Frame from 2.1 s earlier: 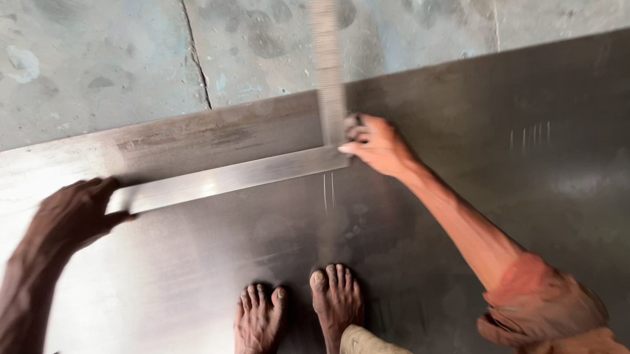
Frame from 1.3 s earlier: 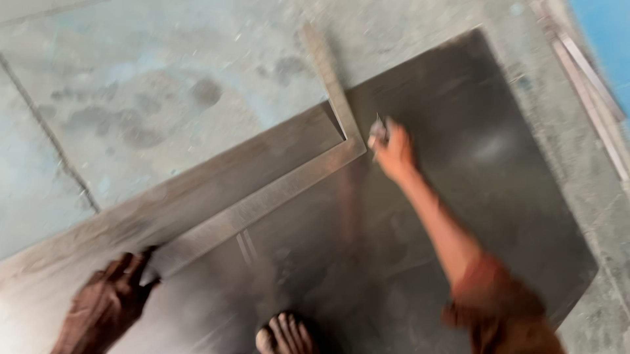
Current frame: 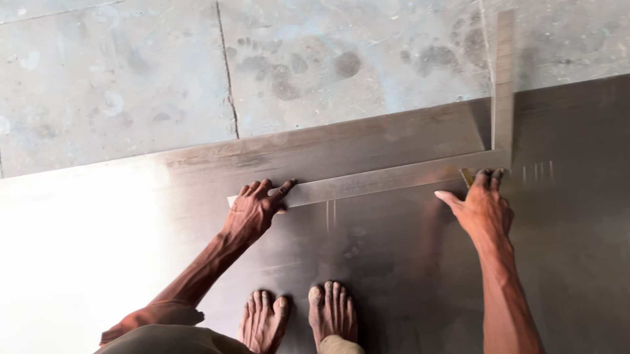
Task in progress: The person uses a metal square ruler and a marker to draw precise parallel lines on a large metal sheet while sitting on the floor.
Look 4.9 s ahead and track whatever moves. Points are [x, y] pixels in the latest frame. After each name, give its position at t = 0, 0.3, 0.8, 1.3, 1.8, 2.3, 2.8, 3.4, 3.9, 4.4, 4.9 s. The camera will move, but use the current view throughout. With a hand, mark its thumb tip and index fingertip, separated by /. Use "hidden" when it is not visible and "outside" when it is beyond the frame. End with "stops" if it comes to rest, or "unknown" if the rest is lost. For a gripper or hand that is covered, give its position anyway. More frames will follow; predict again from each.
L-shaped steel square ruler: [413, 175] [409, 173] [262, 173] [260, 179] [282, 180] [280, 180] [277, 178] [275, 179] [276, 179] stops
small flat yellow marking blade: [467, 177] [523, 152] [336, 123] [328, 126] [340, 130] [344, 133] [350, 131] [348, 137] [348, 137] [360, 133] [350, 178]
left hand: [283, 209]/[292, 180] [273, 195]/[281, 170] [222, 196]/[221, 173] [221, 203]/[221, 178] [232, 209]/[231, 182] [228, 210]/[229, 183] [229, 203]/[233, 176] stops
right hand: [438, 191]/[483, 172] [487, 159]/[533, 142] [334, 149]/[343, 138] [330, 152]/[339, 136] [343, 154]/[349, 135] [343, 156]/[351, 144] [347, 157]/[352, 148] [343, 164]/[351, 148] [343, 162]/[348, 146] [357, 143]/[359, 130] [343, 183]/[345, 174]

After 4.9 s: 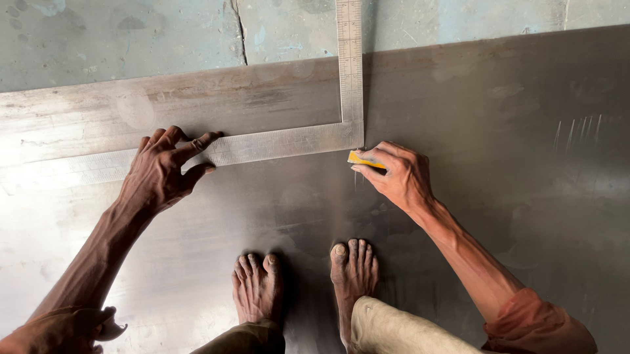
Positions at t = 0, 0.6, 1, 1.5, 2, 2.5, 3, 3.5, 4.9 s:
L-shaped steel square ruler: [274, 145] [270, 149] [266, 153] [262, 149] [259, 157] [259, 156] [259, 156] [259, 158] [249, 157]
small flat yellow marking blade: [365, 160] [355, 227] [360, 166] [362, 238] [373, 171] [374, 169] [374, 166] [335, 171] [330, 241]
left hand: [211, 170]/[218, 135] [211, 170]/[214, 138] [210, 177]/[218, 143] [206, 173]/[207, 139] [205, 185]/[206, 149] [204, 185]/[203, 152] [204, 188]/[203, 154] [202, 187]/[203, 152] [188, 183]/[186, 148]
right hand: [356, 165]/[361, 154] [353, 216]/[362, 211] [352, 173]/[354, 161] [361, 230]/[366, 227] [366, 177]/[370, 168] [368, 174]/[372, 163] [368, 171]/[371, 159] [327, 176]/[331, 165] [331, 252]/[332, 234]

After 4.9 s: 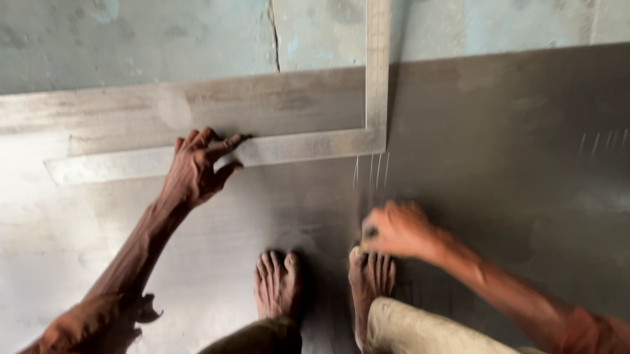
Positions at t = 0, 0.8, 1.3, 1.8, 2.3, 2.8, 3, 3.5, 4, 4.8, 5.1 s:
L-shaped steel square ruler: [295, 148] [286, 143] [293, 127] [307, 141] [396, 150] [440, 142] [433, 146] [434, 145] [430, 141] [425, 140] [424, 141]
small flat yellow marking blade: [366, 234] [380, 101] [383, 89] [396, 97] [455, 157] [334, 262] [362, 179] [348, 160] [361, 161] [361, 158] [358, 156]
left hand: [239, 169]/[239, 136] [229, 161]/[236, 130] [224, 137]/[222, 103] [184, 137]/[175, 108] [229, 156]/[228, 131] [278, 146]/[282, 111] [281, 145]/[284, 119] [283, 140]/[292, 111] [278, 131]/[288, 112] [278, 130]/[289, 110] [277, 137]/[284, 113]
right hand: [367, 244]/[369, 228] [372, 129]/[385, 116] [381, 121]/[398, 95] [396, 135]/[415, 107] [443, 177]/[465, 147] [337, 267]/[329, 251] [355, 190]/[353, 174] [346, 168]/[348, 155] [356, 164]/[360, 155] [354, 166]/[357, 153] [352, 163]/[354, 150]

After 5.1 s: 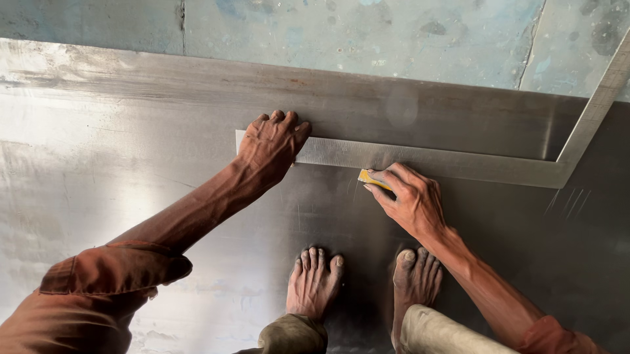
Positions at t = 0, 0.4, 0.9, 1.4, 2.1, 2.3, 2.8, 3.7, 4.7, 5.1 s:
L-shaped steel square ruler: [445, 163] [443, 162] [447, 169] [445, 168] [440, 163] [442, 156] [431, 141] [450, 158] [447, 171] [447, 169]
small flat yellow marking blade: [375, 180] [356, 250] [367, 183] [355, 216] [351, 214] [420, 175] [455, 136] [363, 185] [344, 218] [354, 184]
left hand: [289, 156]/[296, 131] [292, 151]/[299, 127] [289, 149]/[300, 131] [291, 153]/[304, 127] [286, 146]/[298, 126] [286, 162]/[290, 136] [274, 166]/[272, 143] [277, 151]/[288, 131] [281, 151]/[293, 132] [283, 154]/[291, 135]
right hand: [369, 187]/[371, 173] [347, 254]/[349, 238] [361, 189]/[366, 177] [347, 224]/[346, 211] [345, 226]/[350, 221] [411, 181]/[414, 171] [441, 153]/[451, 122] [357, 192]/[358, 174] [336, 228]/[337, 216] [349, 192]/[353, 178]

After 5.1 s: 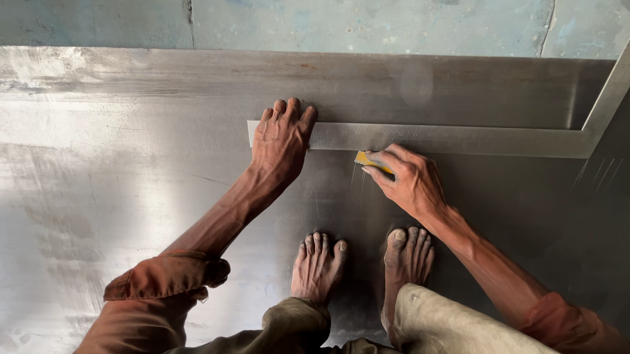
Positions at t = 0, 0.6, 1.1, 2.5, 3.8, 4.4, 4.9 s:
L-shaped steel square ruler: [471, 141] [467, 139] [458, 131] [455, 140] [454, 132] [460, 116] [343, 133]
small flat yellow marking blade: [373, 162] [357, 216] [436, 129] [354, 165] [348, 154] [526, 109] [494, 122]
left hand: [298, 136]/[305, 116] [296, 135]/[304, 117] [291, 146]/[296, 121] [285, 131]/[296, 116] [284, 129]/[295, 113] [303, 140]/[294, 112] [243, 135]/[231, 109]
right hand: [368, 171]/[371, 156] [357, 222]/[367, 223] [422, 149]/[431, 116] [352, 175]/[351, 157] [345, 161]/[350, 148] [518, 109]/[527, 99] [480, 136]/[483, 120]

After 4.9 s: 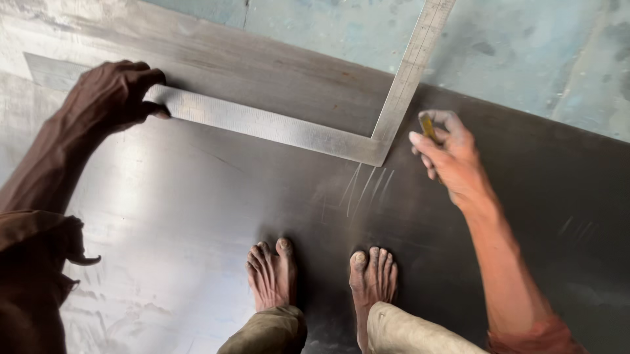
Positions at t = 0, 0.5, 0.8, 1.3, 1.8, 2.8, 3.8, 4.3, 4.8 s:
L-shaped steel square ruler: [285, 130] [317, 160] [307, 149] [305, 134] [308, 129] [313, 135] [301, 132] stops
small flat yellow marking blade: [428, 128] [458, 191] [502, 233] [418, 141] [436, 111] [440, 110] [421, 106] stops
left hand: [169, 117]/[159, 87] [203, 148]/[195, 114] [187, 146]/[186, 110] [185, 148]/[175, 119] [192, 152]/[177, 128] [191, 143]/[178, 114] [172, 135]/[167, 102] [176, 134]/[169, 103] [155, 119]/[133, 93]
right hand: [414, 141]/[419, 126] [450, 185]/[441, 170] [507, 206]/[501, 186] [408, 146]/[416, 121] [428, 112]/[418, 100] [413, 121]/[426, 97] [401, 135]/[417, 118] [403, 135]/[418, 118] [404, 137]/[425, 112]

